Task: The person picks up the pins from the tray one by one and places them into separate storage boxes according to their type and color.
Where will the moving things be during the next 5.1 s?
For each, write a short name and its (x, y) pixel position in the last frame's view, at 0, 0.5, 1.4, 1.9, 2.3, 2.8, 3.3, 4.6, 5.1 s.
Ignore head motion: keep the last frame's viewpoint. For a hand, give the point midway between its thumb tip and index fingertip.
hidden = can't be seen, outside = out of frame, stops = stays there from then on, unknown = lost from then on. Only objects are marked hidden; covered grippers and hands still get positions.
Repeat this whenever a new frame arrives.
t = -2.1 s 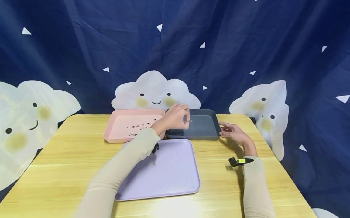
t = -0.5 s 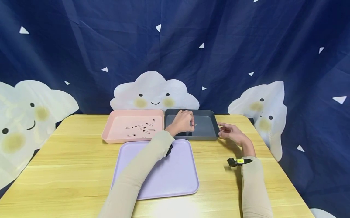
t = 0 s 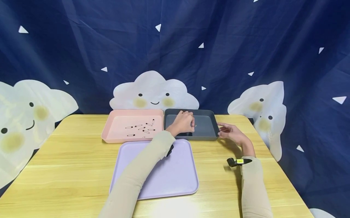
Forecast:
gold safety pin: (195, 126) hidden hidden (182, 128) stops
left hand: (191, 128) (191, 128) (186, 125) (176, 126) (163, 136) (149, 148) (142, 154) stops

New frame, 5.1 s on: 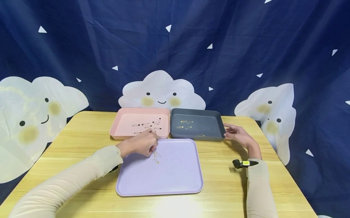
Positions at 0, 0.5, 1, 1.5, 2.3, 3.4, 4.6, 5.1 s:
gold safety pin: (154, 152) (154, 152) (154, 151) (157, 147) (172, 130) (192, 120) (200, 122) (199, 130)
left hand: (148, 153) (149, 153) (149, 151) (151, 147) (165, 130) (187, 121) (196, 124) (197, 125)

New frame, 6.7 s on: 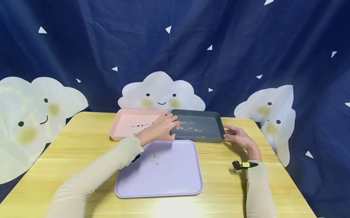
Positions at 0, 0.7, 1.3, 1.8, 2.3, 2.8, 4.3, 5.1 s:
left hand: (174, 132) (157, 146) (154, 153) (154, 153) (154, 155) stops

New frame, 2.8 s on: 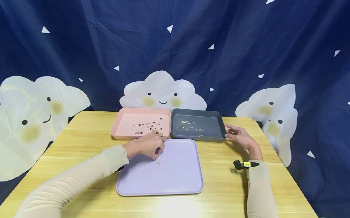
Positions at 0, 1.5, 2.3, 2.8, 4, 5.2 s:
gold safety pin: (157, 154) (159, 154) (159, 154) (159, 153) (172, 135) (183, 113)
left hand: (155, 156) (156, 156) (156, 156) (156, 154) (166, 135) (177, 113)

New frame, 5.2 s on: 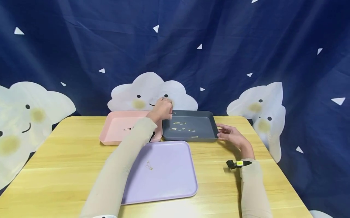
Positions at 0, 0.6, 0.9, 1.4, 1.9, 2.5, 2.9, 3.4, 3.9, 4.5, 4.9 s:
gold safety pin: (149, 167) (149, 167) (149, 167) (149, 167) (149, 167) (149, 167) (149, 167) (148, 164) (149, 161) (153, 157) (159, 154)
left hand: (168, 115) (169, 117) (169, 117) (168, 117) (162, 124) (151, 150) (144, 162) (145, 165) (145, 164) (148, 156) (153, 153)

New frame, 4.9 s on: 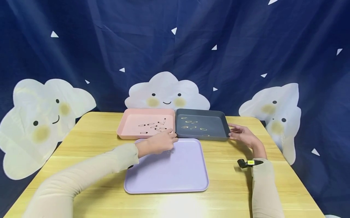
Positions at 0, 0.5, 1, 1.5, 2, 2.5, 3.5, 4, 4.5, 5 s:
gold safety pin: (172, 150) (175, 146) (185, 134) (198, 122) (207, 117) (208, 119) (203, 127) stops
left hand: (167, 148) (169, 145) (180, 131) (194, 121) (201, 116) (202, 119) (201, 118) (198, 118) (189, 122) (176, 137)

